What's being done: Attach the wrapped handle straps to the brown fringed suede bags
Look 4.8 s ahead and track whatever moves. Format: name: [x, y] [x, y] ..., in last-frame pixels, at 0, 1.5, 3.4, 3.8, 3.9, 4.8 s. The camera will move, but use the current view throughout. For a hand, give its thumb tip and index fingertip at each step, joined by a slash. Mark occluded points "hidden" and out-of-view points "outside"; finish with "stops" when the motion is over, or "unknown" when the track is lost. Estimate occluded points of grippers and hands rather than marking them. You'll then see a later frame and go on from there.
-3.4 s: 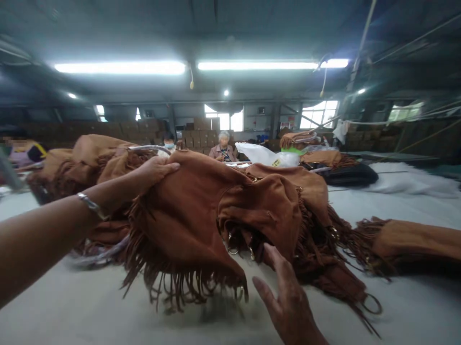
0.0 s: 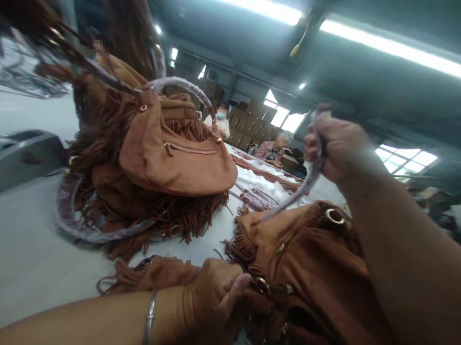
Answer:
brown fringed suede bag: [164, 280] hidden outside hidden hidden hidden
plastic-wrapped handle strap: [306, 186] hidden hidden outside hidden hidden
left hand: [244, 277]/[241, 300] outside outside outside outside outside
right hand: [319, 123]/[312, 129] outside unknown

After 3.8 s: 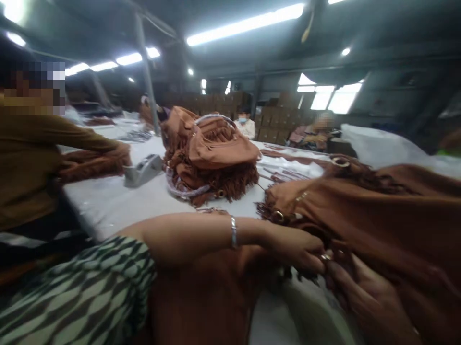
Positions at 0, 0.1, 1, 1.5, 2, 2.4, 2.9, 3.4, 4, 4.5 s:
brown fringed suede bag: [198, 302] [197, 308] [212, 292] [214, 294] [208, 295] [206, 298] [205, 298] [203, 301] stops
plastic-wrapped handle strap: [337, 307] [367, 344] outside outside [346, 338] outside outside outside outside outside
left hand: [319, 281]/[327, 290] [314, 278]/[323, 285] [303, 259]/[310, 260] [310, 266]/[312, 258] [309, 262]/[308, 256] [315, 280]/[311, 268] [316, 269]/[318, 271] [309, 231]/[313, 267] [309, 231]/[308, 261] [310, 233]/[305, 256]
right hand: [324, 255]/[323, 260] [324, 258]/[323, 264] [320, 251]/[316, 252] [310, 249]/[315, 257] [310, 245]/[313, 259] [307, 255]/[314, 268] [313, 255]/[317, 260] [335, 242]/[317, 259] [315, 265]/[311, 264] [310, 270]/[308, 266]

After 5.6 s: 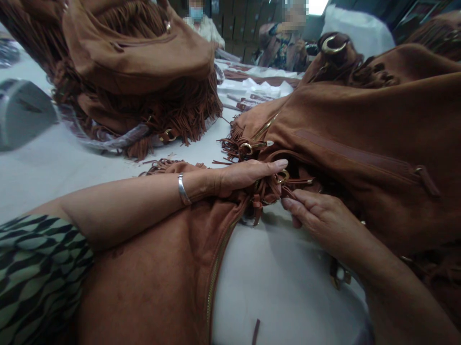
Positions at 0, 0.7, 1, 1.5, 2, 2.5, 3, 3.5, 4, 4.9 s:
brown fringed suede bag: [148, 278] [148, 281] [148, 281] [148, 284] [147, 287] [153, 287] [147, 312] [161, 298] [164, 285] [167, 282]
plastic-wrapped handle strap: [364, 311] [367, 330] [367, 331] [370, 336] [370, 342] [362, 303] [370, 326] [361, 310] [355, 288] [366, 344]
left hand: [290, 159]/[282, 194] [295, 172]/[283, 197] [300, 177]/[280, 200] [298, 175]/[279, 198] [294, 175]/[277, 202] [292, 178]/[280, 178] [290, 200]/[290, 184] [281, 196]/[278, 185] [278, 190]/[273, 181] [276, 189]/[270, 181]
right hand: [284, 199]/[292, 216] [283, 200]/[291, 217] [285, 202]/[284, 212] [282, 202]/[290, 218] [282, 205]/[291, 223] [291, 184]/[293, 198] [292, 183]/[302, 204] [288, 188]/[299, 206] [286, 185]/[292, 205] [283, 208]/[291, 221]

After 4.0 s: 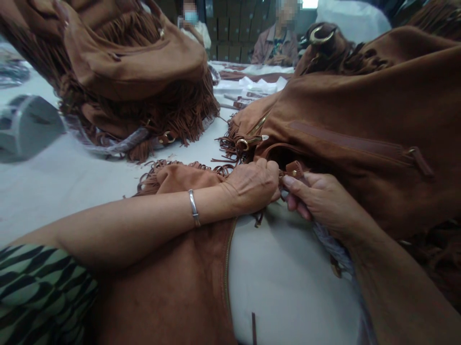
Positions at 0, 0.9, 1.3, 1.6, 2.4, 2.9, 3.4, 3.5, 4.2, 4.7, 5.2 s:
brown fringed suede bag: [167, 278] [170, 275] [170, 275] [170, 273] [166, 266] [156, 271] [157, 273] [155, 275] [161, 265] [164, 246] [151, 241]
plastic-wrapped handle strap: [353, 273] [368, 330] [371, 330] [367, 329] [366, 318] [364, 280] [367, 288] [365, 285] [366, 268] [356, 270] [328, 189]
left hand: [275, 182]/[270, 174] [273, 182]/[267, 175] [274, 181]/[268, 176] [275, 182]/[268, 175] [281, 185]/[280, 181] [297, 208]/[287, 200] [286, 213]/[276, 192] [284, 210]/[274, 188] [261, 195]/[267, 176] [255, 167]/[261, 156] [292, 158]/[283, 154]
right hand: [282, 176]/[289, 196] [281, 200]/[289, 212] [279, 196]/[284, 211] [278, 192]/[279, 201] [296, 181]/[291, 179] [306, 171]/[306, 191] [305, 195]/[309, 207] [302, 198]/[301, 210] [294, 178]/[292, 196] [346, 193]/[322, 176] [309, 182]/[303, 187]

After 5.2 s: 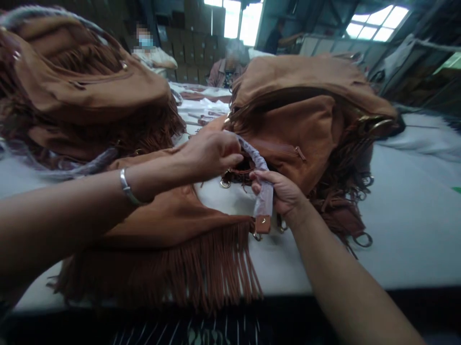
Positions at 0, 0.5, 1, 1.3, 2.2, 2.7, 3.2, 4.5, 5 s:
brown fringed suede bag: [148, 228] [157, 223] [157, 223] [157, 223] [165, 219] [160, 218] [157, 223] hidden [159, 210]
plastic-wrapped handle strap: [264, 174] [264, 155] [266, 162] [256, 165] [255, 176] [238, 170] [239, 171] hidden [243, 172]
left hand: [239, 158]/[235, 156] [270, 182]/[254, 206] [237, 183]/[226, 193] [236, 175]/[230, 188] [240, 198]/[239, 192] [240, 199]/[239, 200] [241, 204]/[237, 208] unknown
right hand: [254, 173]/[252, 177] [263, 164]/[260, 172] [266, 168]/[267, 165] [240, 187]/[237, 190] [263, 177]/[265, 188] [240, 187]/[243, 193] [240, 189]/[251, 201] unknown

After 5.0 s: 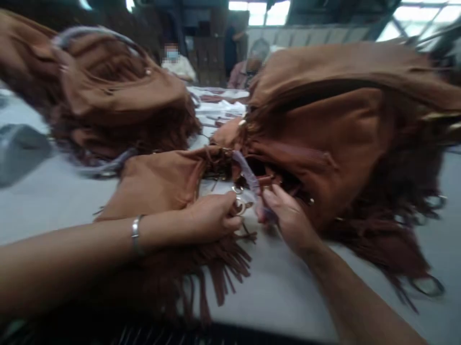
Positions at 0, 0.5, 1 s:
brown fringed suede bag: [158, 216] [139, 218] [137, 219]
plastic-wrapped handle strap: [251, 180] [242, 182] [240, 183]
right hand: [257, 188]/[254, 197] [252, 196]/[254, 214] [249, 200]/[252, 218]

